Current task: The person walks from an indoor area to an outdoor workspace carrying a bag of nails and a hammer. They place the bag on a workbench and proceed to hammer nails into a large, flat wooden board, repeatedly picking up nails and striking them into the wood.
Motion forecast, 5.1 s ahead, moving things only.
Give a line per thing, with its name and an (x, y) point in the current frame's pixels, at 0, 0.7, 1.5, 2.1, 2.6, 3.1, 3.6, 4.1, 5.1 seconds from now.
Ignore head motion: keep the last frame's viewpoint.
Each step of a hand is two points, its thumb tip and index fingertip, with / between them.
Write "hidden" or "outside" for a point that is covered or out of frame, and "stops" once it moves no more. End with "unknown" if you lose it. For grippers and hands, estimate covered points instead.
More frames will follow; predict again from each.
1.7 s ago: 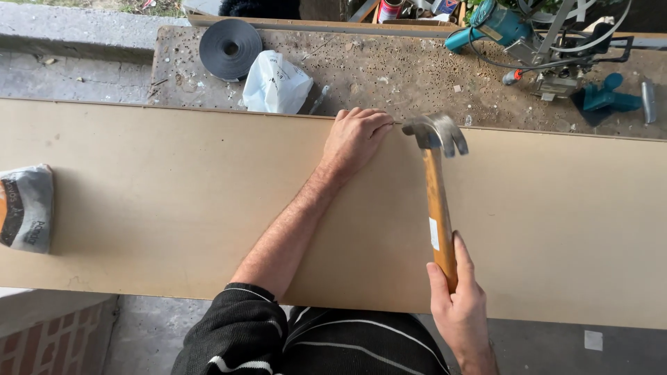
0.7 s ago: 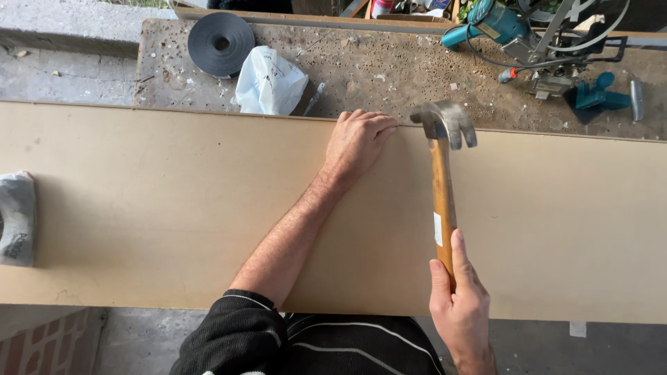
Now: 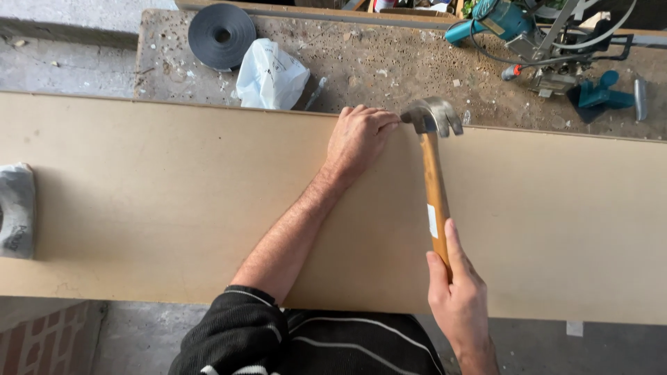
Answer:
claw hammer with wooden handle: (434, 175) (463, 208) (438, 177) (422, 180) (436, 173) (443, 177) (453, 181) (440, 176) (447, 214)
left hand: (394, 128)/(395, 123) (399, 162)/(374, 115) (396, 159)/(372, 116) (394, 156)/(371, 114) (395, 158)/(371, 119) (395, 160)/(372, 118) (397, 162)/(371, 119) (395, 161)/(371, 120) (376, 196)/(358, 140)
right hand: (432, 258)/(451, 224) (446, 287)/(472, 258) (427, 256)/(450, 227) (430, 254)/(454, 230) (433, 254)/(450, 222) (441, 261)/(458, 229) (449, 272)/(469, 238) (439, 262)/(455, 229) (446, 291)/(469, 259)

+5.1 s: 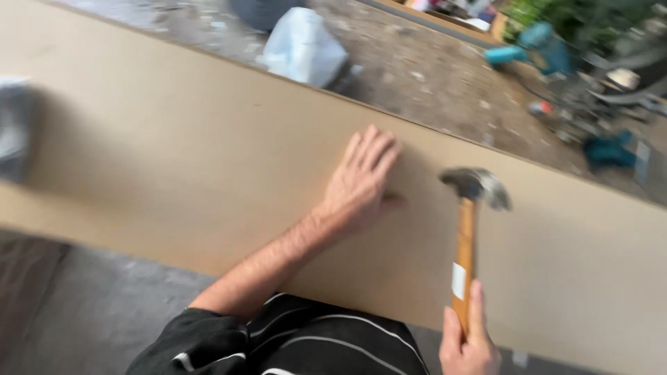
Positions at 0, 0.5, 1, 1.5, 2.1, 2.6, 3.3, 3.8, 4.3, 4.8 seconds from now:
claw hammer with wooden handle: (466, 235) (475, 234) (483, 232) (472, 240) (465, 236) (466, 237) (467, 239) stops
orange and clear plastic bag of nails: (14, 130) (14, 130) (8, 148) outside outside (3, 140) outside stops
small steel nail: hidden hidden hidden hidden hidden hidden (253, 179) (291, 177) (271, 167) (235, 218)
left hand: (405, 205)/(400, 144) outside outside outside unknown

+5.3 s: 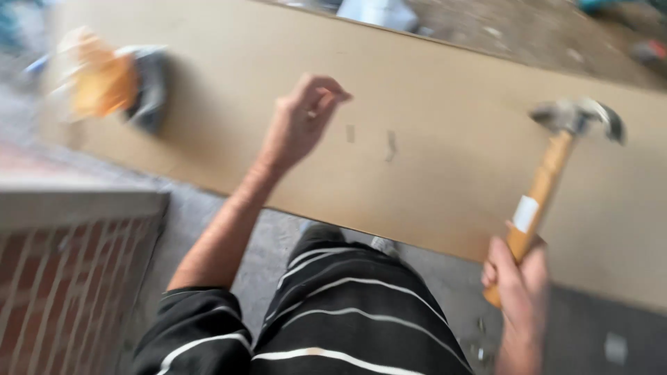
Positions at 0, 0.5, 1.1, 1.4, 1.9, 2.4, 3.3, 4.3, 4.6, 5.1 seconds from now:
claw hammer with wooden handle: (545, 181) (509, 214) (446, 196) (425, 154) (422, 86) (417, 83) (422, 86) (421, 85) (406, 84) (417, 97)
small steel nail: (349, 98) (381, 17) (419, 23) (416, 21) (415, 23) (412, 22) (411, 22) (408, 23) hidden hidden
left hand: (339, 97)/(335, 88) (376, 18)/(380, 14) (412, 23)/(416, 23) (410, 21)/(415, 23) (405, 28)/(411, 28) (404, 27)/(411, 27) (402, 28)/(410, 27) (393, 9)/outside (392, 9)/outside (392, 9)/outside
right hand: (497, 242)/(510, 230) (423, 257)/(431, 246) (391, 227)/(401, 217) (387, 188)/(410, 174) (395, 131)/(429, 95) (395, 129)/(427, 93) (397, 131)/(430, 97) (393, 131)/(426, 96) (386, 127)/(416, 94) (388, 136)/(421, 107)

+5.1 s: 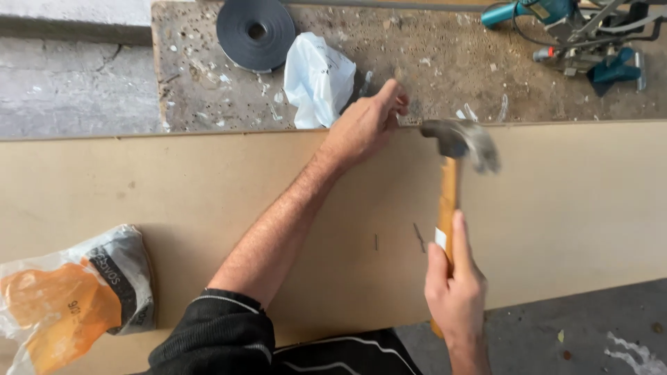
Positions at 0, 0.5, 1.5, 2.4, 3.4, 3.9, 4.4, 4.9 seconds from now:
claw hammer with wooden handle: (448, 202) (460, 200) (460, 244) (478, 290) (438, 275) (346, 223) (322, 200) (320, 199)
small steel nail: (376, 242) (376, 242) (376, 242) hidden (285, 132) (284, 130) (280, 128) (279, 128)
right hand: (432, 246)/(458, 214) (438, 249)/(467, 216) (451, 287)/(475, 249) (457, 329)/(461, 304) (413, 324)/(424, 297) (340, 278)/(360, 234) (320, 252)/(334, 209) (322, 253)/(333, 212)

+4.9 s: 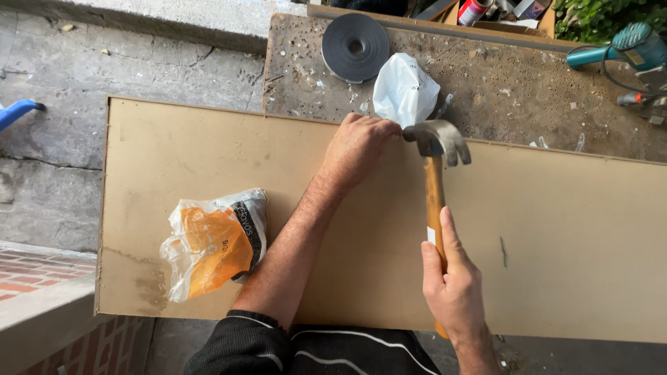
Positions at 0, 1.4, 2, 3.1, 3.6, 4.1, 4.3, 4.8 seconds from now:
claw hammer with wooden handle: (436, 200) (447, 207) (442, 204) (444, 205) (429, 201) (442, 201) (425, 201) (459, 277)
left hand: (395, 137)/(397, 134) (395, 141)/(398, 138) (376, 139)/(389, 118) (378, 135)/(388, 117) (380, 130)/(389, 113) (381, 131)/(389, 111) (382, 131)/(390, 112) (428, 165)/(434, 157)
right hand: (428, 249)/(448, 212) (433, 252)/(457, 218) (434, 252)/(459, 220) (430, 253)/(454, 219) (425, 246)/(443, 207) (436, 248)/(455, 209) (426, 242)/(444, 205) (450, 320)/(475, 286)

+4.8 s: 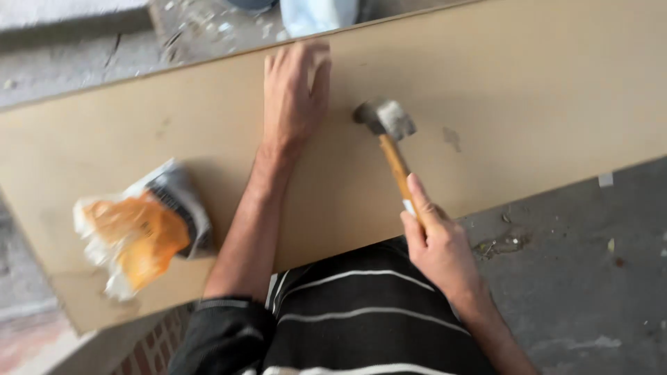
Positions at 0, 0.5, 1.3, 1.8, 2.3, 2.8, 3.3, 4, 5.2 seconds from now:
claw hammer with wooden handle: (398, 172) (467, 226) (489, 163) (409, 187) (317, 196) (224, 154) (190, 138) (203, 138) (230, 145)
small steel nail: (449, 136) (451, 138) (378, 157) (133, 100) (167, 70) (172, 74) (174, 74) (178, 77) hidden
left hand: (323, 63)/(323, 52) (445, 138)/(452, 129) (355, 189)/(378, 163) (113, 113)/(108, 108) (141, 73)/(145, 68) (148, 83)/(149, 75) (149, 88)/(152, 78) (151, 93)/(155, 80) (157, 97)/(129, 52)
right hand: (403, 216)/(414, 175) (465, 269)/(489, 236) (468, 241)/(476, 193) (352, 256)/(358, 225) (288, 238)/(297, 221) (233, 196)/(237, 148) (202, 179)/(191, 135) (212, 178)/(202, 134) (229, 196)/(237, 151)

